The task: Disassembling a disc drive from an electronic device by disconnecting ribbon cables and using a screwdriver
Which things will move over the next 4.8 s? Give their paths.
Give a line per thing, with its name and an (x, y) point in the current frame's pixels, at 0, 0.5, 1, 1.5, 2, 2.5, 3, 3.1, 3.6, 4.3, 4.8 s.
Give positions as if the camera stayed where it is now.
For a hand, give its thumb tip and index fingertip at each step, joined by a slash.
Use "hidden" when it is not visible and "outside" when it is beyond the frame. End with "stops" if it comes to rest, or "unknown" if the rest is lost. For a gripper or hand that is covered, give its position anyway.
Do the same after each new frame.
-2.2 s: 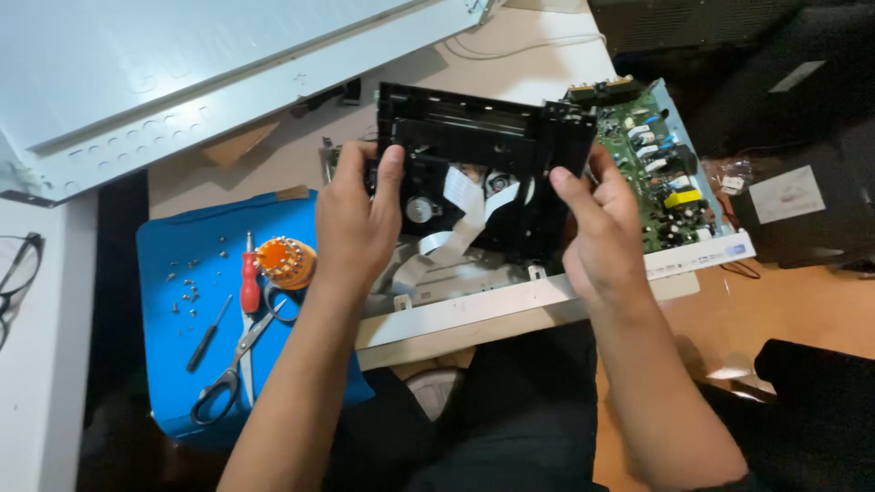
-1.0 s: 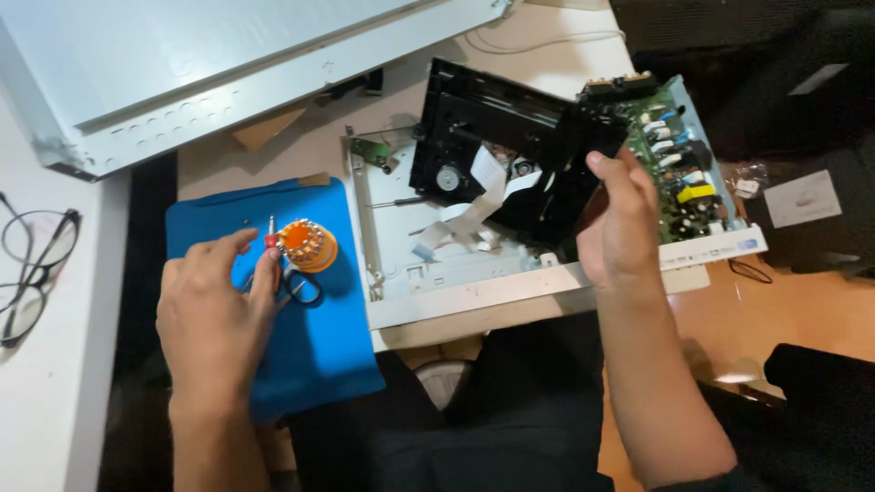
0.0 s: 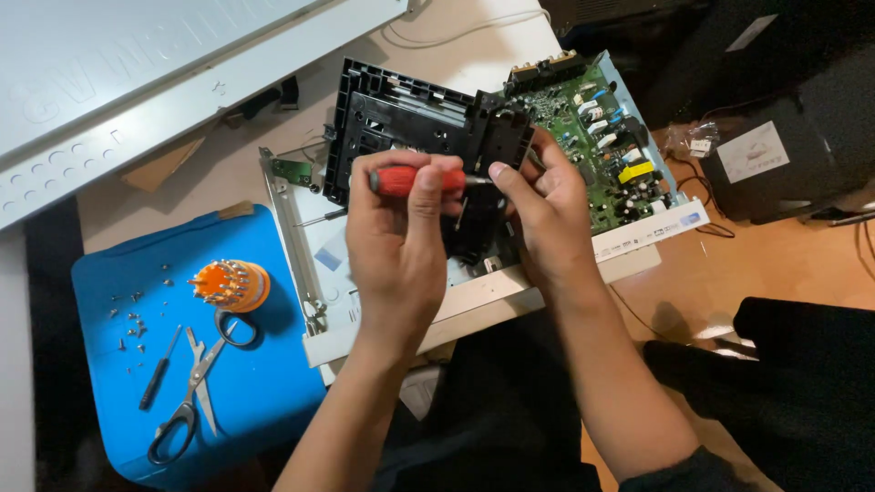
black disc drive mechanism with ribbon cables: (427, 148) (428, 142) (423, 146) (415, 138) (412, 137) (410, 153) (409, 188) (410, 190) (404, 197) (406, 201) (424, 177)
red-handled screwdriver: (421, 180) (426, 171) (461, 180) (418, 171) (420, 169) (429, 169) (431, 173) (433, 173) (441, 175) (427, 175) (435, 181)
left hand: (430, 171)/(427, 163) (455, 159)/(435, 155) (478, 171)/(461, 168) (445, 158)/(428, 152) (452, 153)/(434, 154) (456, 158)/(436, 153) (461, 164)/(441, 163) (462, 164)/(442, 163) (464, 166)/(445, 164) (447, 170)/(437, 166) (462, 177)/(444, 167)
right hand: (495, 167)/(506, 127) (493, 165)/(508, 126) (490, 167)/(513, 124) (467, 187)/(513, 134) (480, 185)/(503, 160) (490, 179)/(504, 156) (497, 182)/(500, 164) (498, 180)/(500, 163) (492, 181)/(493, 163) (500, 169)/(493, 159) (515, 145)/(515, 110)

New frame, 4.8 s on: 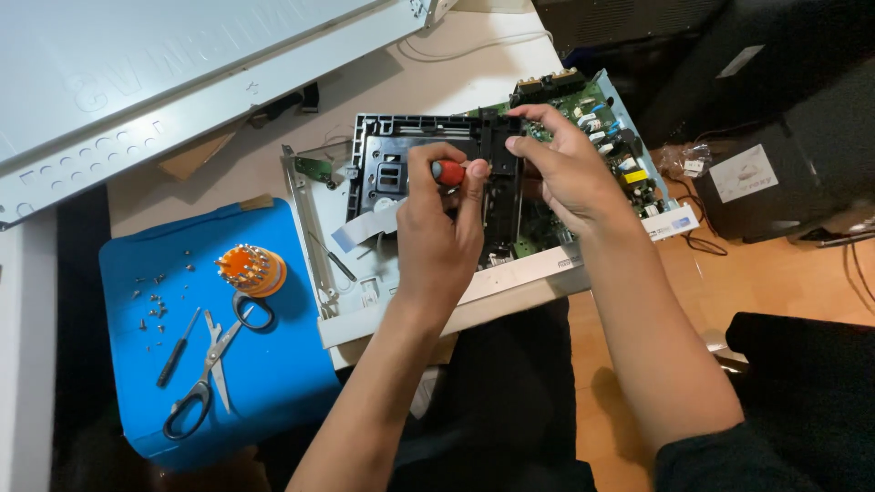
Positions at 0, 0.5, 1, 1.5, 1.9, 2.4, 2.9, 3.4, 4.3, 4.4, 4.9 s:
black disc drive mechanism with ribbon cables: (435, 175) (464, 161) (463, 155) (455, 151) (442, 159) (413, 149) (418, 150) (418, 154) (422, 151) stops
red-handled screwdriver: (450, 172) (368, 218) (448, 304) (373, 207) (351, 204) (358, 209) (340, 147) (363, 169) (367, 201) (369, 205) (378, 213)
left hand: (475, 167)/(459, 159) (387, 208)/(387, 200) (501, 291)/(457, 238) (411, 200)/(398, 164) (385, 204)/(379, 170) (385, 210)/(366, 178) (348, 152)/(338, 116) (377, 176)/(371, 165) (385, 214)/(373, 198) (387, 215)/(375, 200) (393, 222)/(388, 211)
right hand: (521, 147)/(521, 116) (552, 142)/(565, 118) (568, 136)/(582, 131) (501, 210)/(522, 162) (435, 235)/(425, 203) (432, 214)/(433, 211) (445, 214)/(440, 206) (437, 240)/(435, 217) (437, 237)/(435, 229) stops

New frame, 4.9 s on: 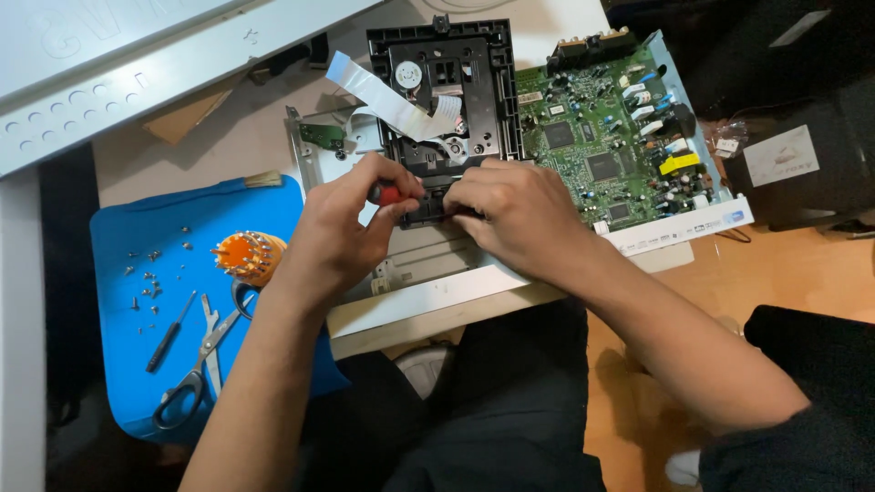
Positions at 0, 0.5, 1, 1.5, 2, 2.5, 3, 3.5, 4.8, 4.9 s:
red-handled screwdriver: (392, 195) (387, 193) (390, 192) (393, 181) (393, 181) (365, 166) stops
left hand: (408, 205)/(404, 193) (405, 200)/(403, 194) (415, 199)/(398, 187) (420, 192)/(404, 180) (420, 192)/(402, 176) (399, 171)/(376, 160) stops
right hand: (458, 216)/(453, 209) (455, 225)/(450, 190) (448, 212)/(448, 209) (460, 211)/(454, 202) (454, 214)/(447, 198) (487, 118)/(488, 112) (447, 125)/(435, 83) (407, 139)/(431, 101) (485, 102)/(492, 41) (469, 128)/(485, 64)

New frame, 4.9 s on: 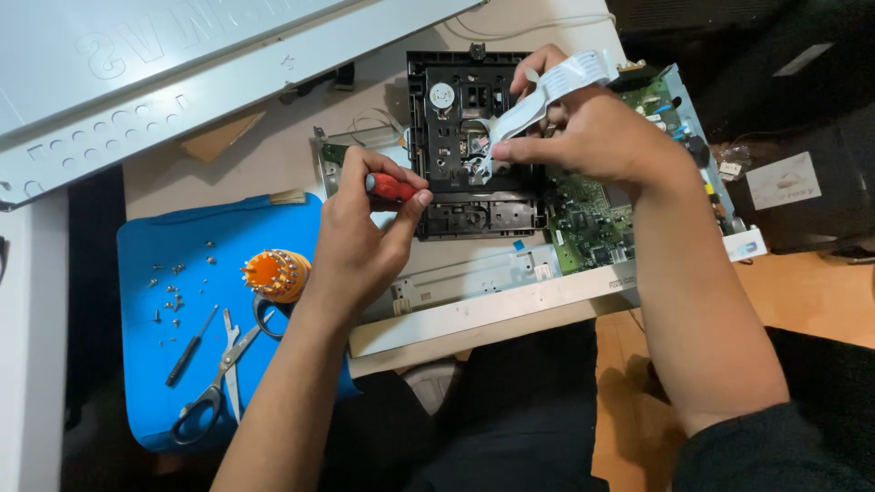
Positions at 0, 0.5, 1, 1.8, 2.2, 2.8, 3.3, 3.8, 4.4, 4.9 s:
red-handled screwdriver: (392, 189) (392, 189) (392, 189) (386, 187) (376, 184) (385, 190) (380, 191) (385, 191) (402, 203) (396, 196)
left hand: (426, 198)/(403, 182) (421, 198)/(398, 184) (422, 199)/(399, 184) (419, 194)/(395, 183) (413, 190)/(386, 179) (420, 199)/(396, 184) (419, 198)/(390, 184) (419, 200)/(395, 185) (433, 216)/(411, 205) (429, 205)/(406, 196)
right hand: (497, 158)/(514, 98) (536, 70)/(504, 41) (442, 114)/(433, 88) (441, 98)/(455, 39) (440, 110)/(455, 42) (438, 103)/(449, 51) (425, 131)/(461, 23) (432, 131)/(450, 59) (440, 126)/(455, 65) (486, 270)/(486, 203)

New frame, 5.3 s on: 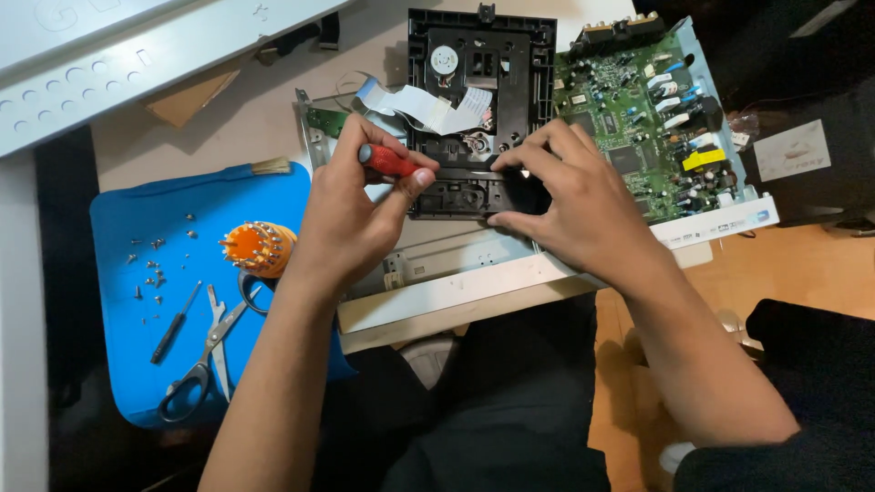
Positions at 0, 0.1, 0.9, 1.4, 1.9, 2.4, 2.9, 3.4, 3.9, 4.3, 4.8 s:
black disc drive mechanism with ribbon cables: (480, 115) (481, 116) (480, 117) (479, 117) (479, 116) (480, 117) (483, 118) (486, 125) (487, 122) (491, 122) (516, 88)
red-handled screwdriver: (390, 161) (394, 162) (389, 160) (388, 157) (396, 160) (406, 168) (410, 167) (380, 147) (392, 150) (398, 159) (374, 159)
left hand: (429, 177)/(401, 161) (430, 178)/(403, 162) (424, 173)/(396, 160) (421, 170)/(391, 157) (429, 176)/(393, 164) (438, 186)/(406, 169) (437, 179)/(405, 172) (425, 154)/(381, 139) (430, 160)/(397, 145) (431, 169)/(401, 155) (424, 169)/(385, 152)
right hand: (496, 225)/(500, 170) (494, 223)/(498, 167) (470, 221)/(473, 190) (467, 233)/(473, 202) (464, 232)/(480, 206) (481, 214)/(480, 205) (481, 220)/(480, 209) (533, 137)/(543, 132) (506, 196)/(568, 99) (526, 151)/(545, 87) (557, 140)/(607, 68)

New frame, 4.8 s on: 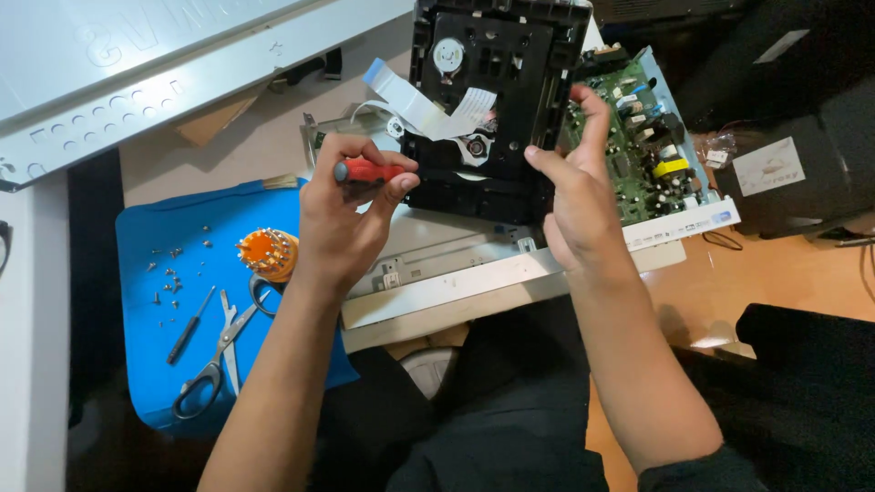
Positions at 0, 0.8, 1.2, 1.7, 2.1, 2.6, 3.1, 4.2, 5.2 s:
black disc drive mechanism with ribbon cables: (492, 109) (498, 120) (495, 124) (475, 138) (472, 136) (463, 138) (461, 143) (463, 147) (489, 127)
red-handled screwdriver: (369, 169) (357, 176) (457, 227) (448, 232) (451, 234) (433, 218) (449, 225) (476, 253) (337, 224)
left hand: (413, 178)/(379, 164) (403, 176)/(372, 167) (470, 221)/(469, 188) (470, 230)/(474, 210) (468, 235)/(471, 204) (467, 223)/(464, 205) (477, 230)/(481, 210) (470, 247)/(491, 227) (360, 199)/(385, 195)
right hand: (530, 153)/(569, 91) (519, 150)/(536, 114) (508, 164)/(536, 120) (493, 180)/(514, 128) (492, 182)/(511, 129) (488, 197)/(506, 133) (482, 196)/(496, 138) (480, 189)/(492, 133) (534, 159)/(535, 121)

